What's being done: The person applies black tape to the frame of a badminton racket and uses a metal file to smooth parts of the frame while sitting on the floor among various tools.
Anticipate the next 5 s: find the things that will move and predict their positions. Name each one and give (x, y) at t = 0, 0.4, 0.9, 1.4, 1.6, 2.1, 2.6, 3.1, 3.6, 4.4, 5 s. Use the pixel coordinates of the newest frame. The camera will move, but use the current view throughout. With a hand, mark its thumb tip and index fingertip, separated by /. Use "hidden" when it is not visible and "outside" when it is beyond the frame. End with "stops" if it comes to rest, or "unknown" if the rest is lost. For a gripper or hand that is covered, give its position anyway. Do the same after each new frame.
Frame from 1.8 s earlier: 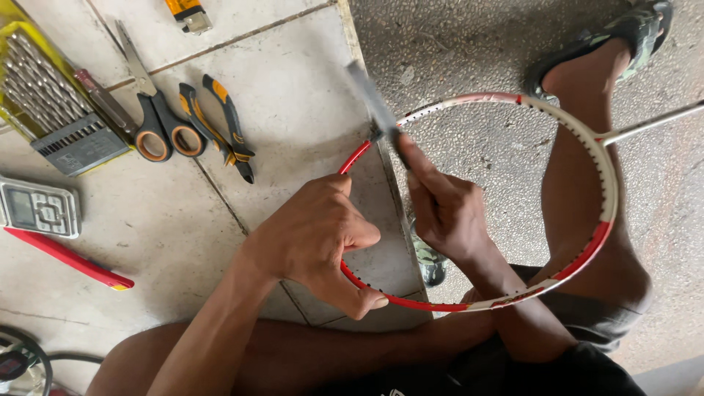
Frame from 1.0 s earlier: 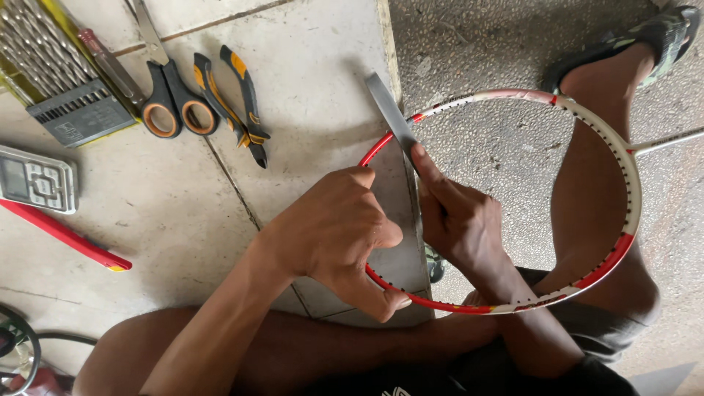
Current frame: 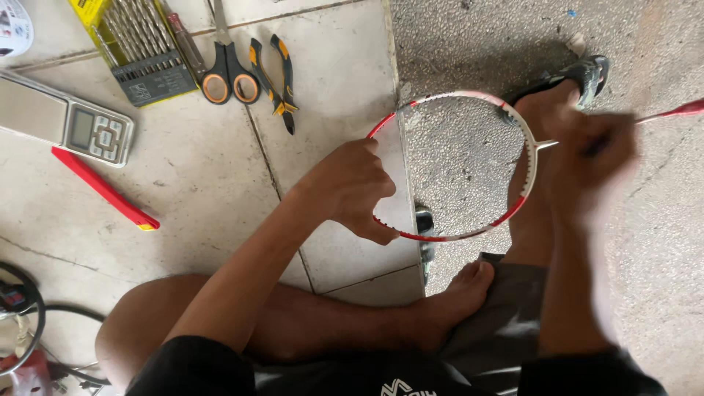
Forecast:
red and white badminton racket: (468, 95) (454, 104) (468, 120) (456, 119) (461, 126) (518, 150) (566, 157) (624, 205) (604, 209) (579, 191) (581, 192)
metal file with blue handle: (611, 130) (521, 75) (525, 91) (506, 86) (507, 92) (622, 137) outside outside outside outside outside
left hand: (394, 238)/(360, 207) (421, 214)/(379, 186) (413, 131)/(416, 108) (414, 130)/(412, 124) (411, 132)/(409, 134) (443, 146)/(438, 158) (529, 238)/(526, 183) (544, 257)/(571, 260) (541, 262)/(550, 277) (470, 237)/(486, 229) (496, 240)/(492, 254)
right hand: (596, 111)/(588, 133) (485, 116)/(506, 137) (483, 128)/(509, 154) (465, 122)/(481, 141) (469, 126)/(488, 146) (563, 159)/(592, 180) (641, 162)/(645, 197) (685, 181)/(676, 213) (671, 185)/(658, 213) (652, 173)/(642, 202) (656, 177)/(642, 202)

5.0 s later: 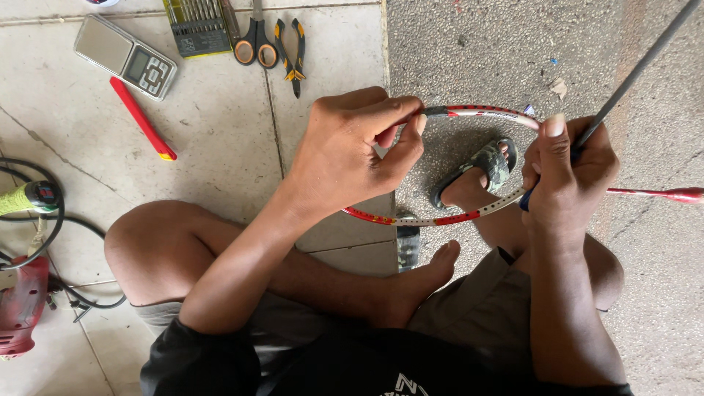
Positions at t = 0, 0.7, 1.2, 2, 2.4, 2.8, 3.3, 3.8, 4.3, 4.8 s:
red and white badminton racket: (493, 111) (488, 116) (491, 116) (493, 145) (510, 150) (505, 153) (490, 142) (486, 140) (487, 145) (497, 152)
metal file with blue handle: (614, 101) (615, 108) (618, 103) (632, 100) (651, 107) (652, 118) (641, 111) (630, 107) (633, 110) (640, 116)
left hand: (419, 120)/(417, 134) (427, 124)/(397, 137) (423, 116)/(422, 112) (409, 107)/(401, 130) (438, 154)/(464, 163) (429, 144)/(438, 153) (421, 132)/(420, 144) (420, 132)/(419, 138) (422, 140)/(415, 145) (409, 128)/(406, 143)
right hand: (557, 117)/(556, 147) (553, 125)/(554, 157) (554, 122)/(554, 153) (558, 139)/(566, 150) (573, 142)/(577, 151) (566, 147)/(583, 155) (548, 138)/(575, 152) (542, 135)/(566, 152) (543, 141)/(570, 155) (559, 143)/(582, 156)

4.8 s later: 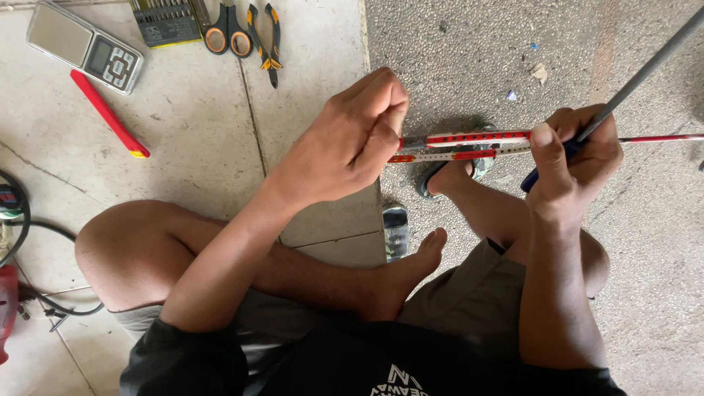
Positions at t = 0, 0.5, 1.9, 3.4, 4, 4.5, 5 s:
red and white badminton racket: (480, 137) (489, 135) (500, 170) (496, 187) (494, 197) (499, 192) (503, 205)
metal file with blue handle: (619, 97) (623, 90) (642, 124) (655, 130) (649, 132) (651, 135) (650, 157)
left hand: (389, 114)/(387, 131) (439, 141)/(430, 143) (385, 150)/(385, 135) (414, 191)/(402, 200) (417, 205)/(411, 201) (425, 173)/(415, 181) (424, 214)/(400, 236)
right hand: (541, 127)/(564, 139) (546, 129)/(561, 138) (578, 138)/(570, 155) (572, 138)/(586, 154) (560, 146)/(578, 158) (570, 144)/(586, 154) (577, 153)/(592, 166)

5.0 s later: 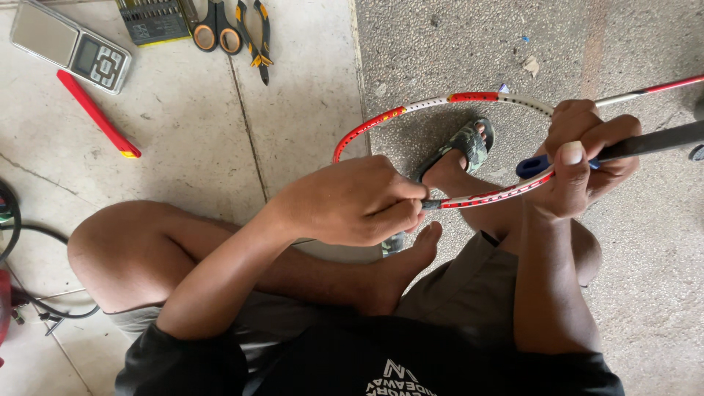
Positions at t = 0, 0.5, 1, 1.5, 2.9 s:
red and white badminton racket: (495, 197) (494, 198) (496, 195) (498, 200) (509, 179)
left hand: (417, 208)/(394, 230) (420, 201)/(385, 217) (419, 200)/(397, 240) (426, 205)/(387, 227) (429, 160)/(417, 177)
right hand: (566, 143)/(582, 156) (565, 143)/(579, 155) (566, 138)/(579, 154) (568, 142)/(582, 155) (584, 123)/(588, 146)

